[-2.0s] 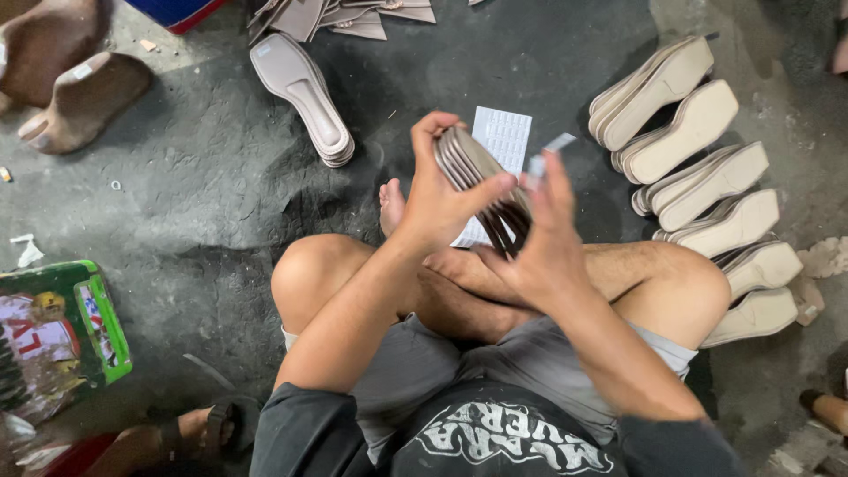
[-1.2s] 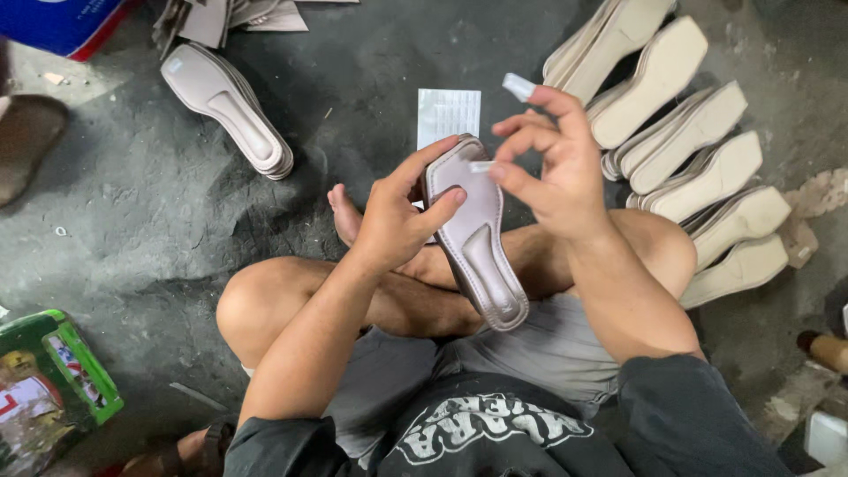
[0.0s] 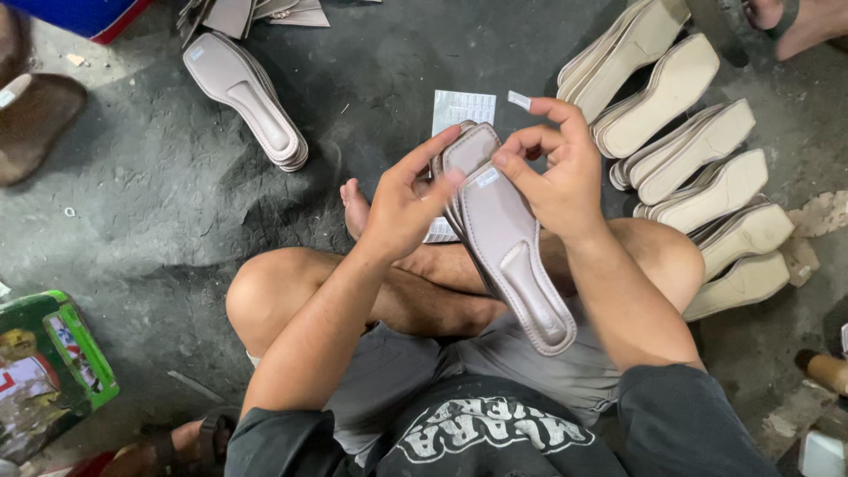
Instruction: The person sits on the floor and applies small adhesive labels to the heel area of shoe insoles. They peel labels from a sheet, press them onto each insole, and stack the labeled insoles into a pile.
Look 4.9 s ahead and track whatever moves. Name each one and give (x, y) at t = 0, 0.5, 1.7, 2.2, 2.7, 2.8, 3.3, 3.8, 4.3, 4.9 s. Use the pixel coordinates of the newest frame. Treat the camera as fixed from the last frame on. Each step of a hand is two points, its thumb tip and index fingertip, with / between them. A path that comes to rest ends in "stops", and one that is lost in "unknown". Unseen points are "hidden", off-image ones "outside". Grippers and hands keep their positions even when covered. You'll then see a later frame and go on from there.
stack of pinkish-beige insoles: (506, 241) (501, 242) (513, 249) (516, 251) (476, 194) (441, 157) (428, 145) (394, 116) (396, 153) (408, 162)
white label sheet: (460, 119) (460, 119) (460, 119) (460, 119) (460, 119) (460, 119) (460, 119) (460, 119) (451, 156) (472, 142)
left hand: (460, 175)/(461, 127) (476, 201)/(470, 139) (459, 174)/(462, 138) (465, 183)/(468, 149) (455, 170)/(423, 110) (428, 143)/(396, 95) (423, 136)/(397, 91) (396, 99)/(341, 58) (395, 131)/(352, 100) (443, 127)/(411, 71)
right hand: (500, 158)/(529, 107) (479, 165)/(489, 153) (481, 170)/(490, 165) (486, 153)/(493, 147) (473, 214)/(484, 139) (469, 250)/(464, 156) (444, 212)/(444, 138) (429, 169)/(430, 126) (484, 162)/(494, 145) (523, 133)/(527, 113)

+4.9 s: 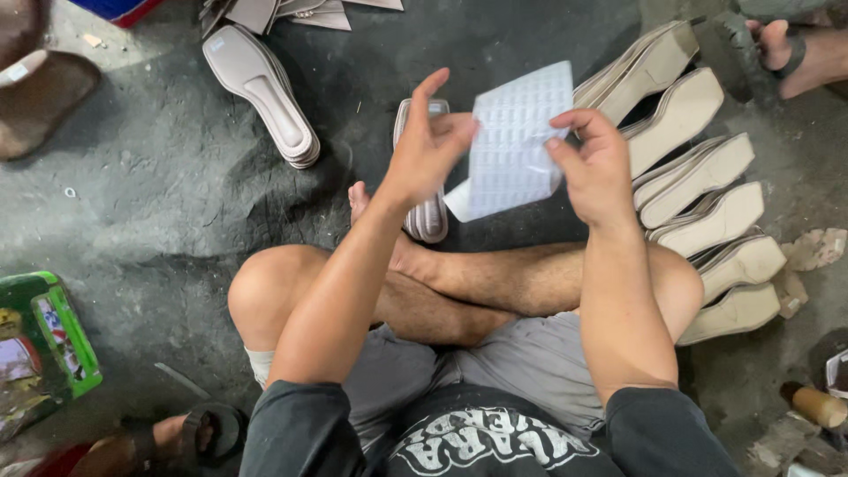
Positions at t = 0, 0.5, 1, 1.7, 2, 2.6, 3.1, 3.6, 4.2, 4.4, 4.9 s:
stack of pinkish-beige insoles: (421, 172) (421, 172) (421, 172) (421, 172) (430, 164) (442, 157) (477, 147) (477, 190) (520, 251) stops
white label sheet: (517, 143) (512, 148) (512, 204) (507, 190) (558, 174) stops
left hand: (472, 131)/(444, 75) (491, 157)/(484, 124) (508, 173)/(475, 184) (466, 145)/(439, 111) (440, 150)/(379, 110) (456, 147)/(429, 111) (489, 169)/(479, 104) (465, 158)/(465, 115) (517, 227)/(520, 174) (517, 230)/(517, 160) (519, 235)/(520, 148)
right hand: (548, 143)/(554, 124) (533, 158)/(544, 143) (510, 179)/(515, 162) (550, 152)/(563, 137) (469, 185)/(480, 125) (458, 185)/(519, 98) (450, 205)/(544, 117) (488, 202)/(522, 131) (515, 175)/(548, 145) (518, 162)/(557, 129) (516, 175)/(528, 171)

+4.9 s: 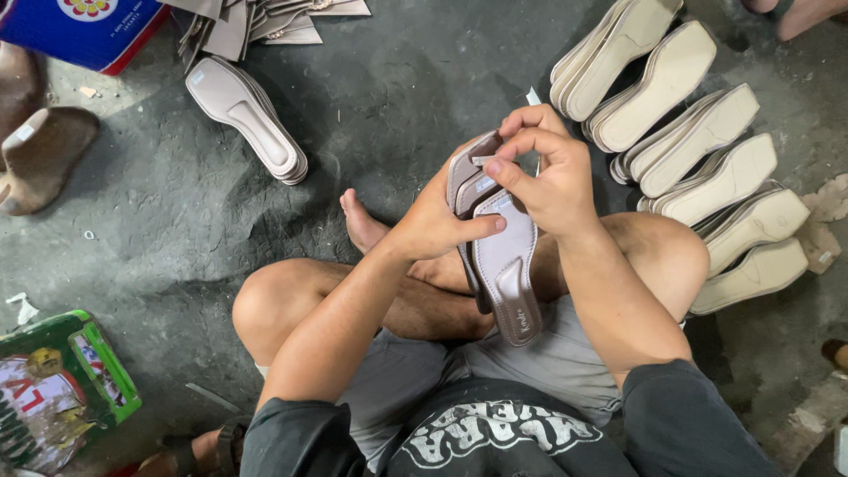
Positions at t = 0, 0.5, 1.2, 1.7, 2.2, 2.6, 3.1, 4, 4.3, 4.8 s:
stack of pinkish-beige insoles: (496, 241) (492, 239) (408, 171) (373, 126) (219, 144) (207, 148) (230, 155) stops
white label sheet: (534, 101) (534, 101) (534, 101) (534, 101) (534, 101) (534, 101) (495, 160) (481, 153) (477, 186) (483, 156)
left hand: (500, 225)/(493, 136) (500, 222)/(492, 131) (408, 144)/(373, 68) (387, 106)/(385, 90) (201, 119)/(176, 112) (210, 150)/(144, 171) (494, 181)/(452, 128) (473, 180)/(464, 153) (470, 173)/(461, 164) (477, 187)/(468, 145)
right hand: (487, 165)/(500, 160) (493, 130)/(498, 123) (444, 217)/(466, 120) (529, 169)/(524, 102) (584, 109)/(579, 92) (608, 91)/(625, 65) (494, 167)/(496, 153) (489, 179)/(490, 157) (487, 178)/(491, 163) (494, 174)/(496, 139)

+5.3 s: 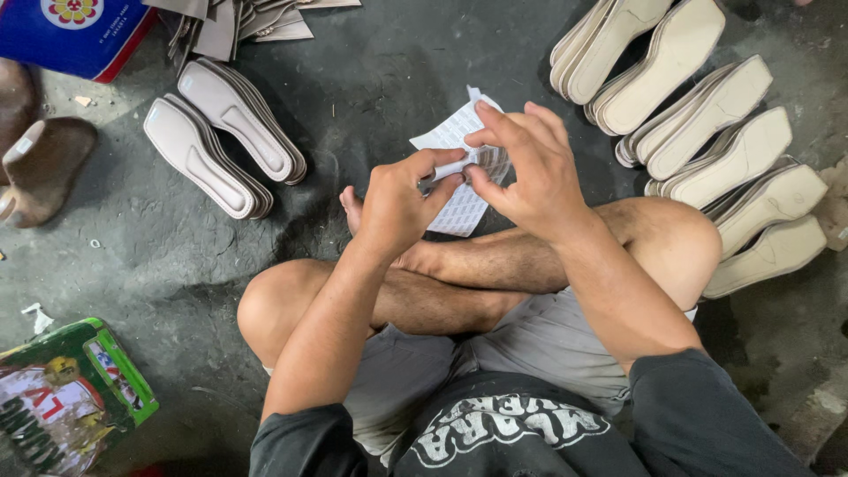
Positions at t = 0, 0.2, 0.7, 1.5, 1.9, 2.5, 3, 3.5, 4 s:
white label sheet: (461, 162) (459, 162) (455, 159) (461, 194) (460, 209) (452, 209) (451, 207) (473, 213) (429, 236)
left hand: (460, 179)/(459, 154) (459, 177)/(459, 153) (455, 168)/(441, 120) (465, 171)/(452, 135) (475, 190)/(463, 144) (471, 184)/(463, 158) (472, 184)/(462, 151) (490, 214)/(476, 164) (476, 226)/(459, 176)
right hand: (471, 168)/(478, 108) (470, 168)/(477, 113) (483, 166)/(510, 105) (487, 165)/(521, 121) (474, 178)/(485, 140) (476, 174)/(467, 145) (473, 168)/(458, 142) (533, 179)/(566, 108) (778, 235)/outside

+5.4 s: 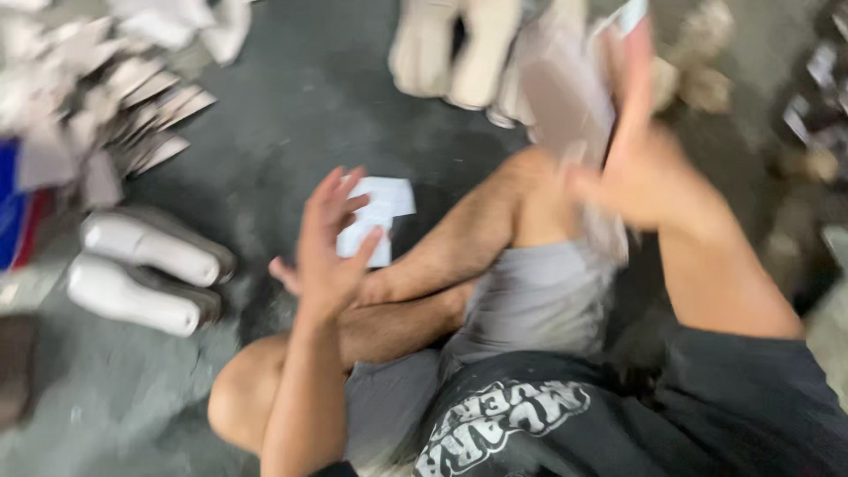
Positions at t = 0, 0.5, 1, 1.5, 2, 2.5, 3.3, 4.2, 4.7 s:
stack of pinkish-beige insoles: (572, 126) (282, 289) (307, 291) (315, 284) (300, 277) (248, 286) (318, 310) (318, 301) (360, 257)
left hand: (382, 232)/(336, 170) (307, 229)/(245, 191) (335, 236)/(298, 191) (340, 238)/(312, 191) (281, 210)/(276, 177) (221, 220)/(208, 191) (344, 253)/(300, 205) (310, 201)/(291, 172) (333, 180)/(308, 151)
right hand: (574, 168)/(646, 55) (352, 189)/(355, 70) (338, 194)/(317, 113) (322, 185)/(320, 94) (346, 250)/(295, 148) (359, 284)/(288, 194) (343, 208)/(317, 168) (335, 283)/(324, 185) (377, 217)/(377, 187)

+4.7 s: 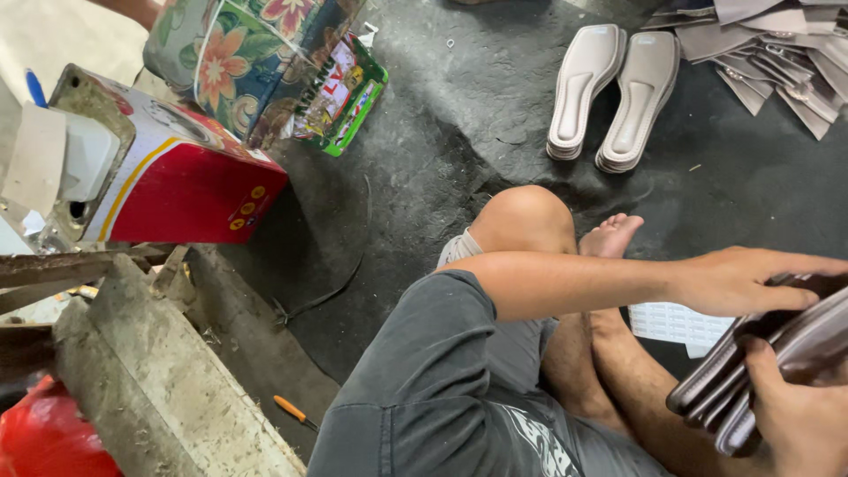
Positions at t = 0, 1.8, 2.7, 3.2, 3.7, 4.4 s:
stack of pinkish-beige insoles: (768, 358) (800, 332) (799, 336) (827, 273) (831, 254) (777, 367)
left hand: (807, 301)/(840, 271) (834, 304)/outside (813, 309)/(844, 252) (818, 204)/(826, 190) (808, 216)/(846, 149) (803, 342)/outside
right hand: (756, 345)/(790, 344) outside outside (760, 314)/outside (749, 324)/outside outside

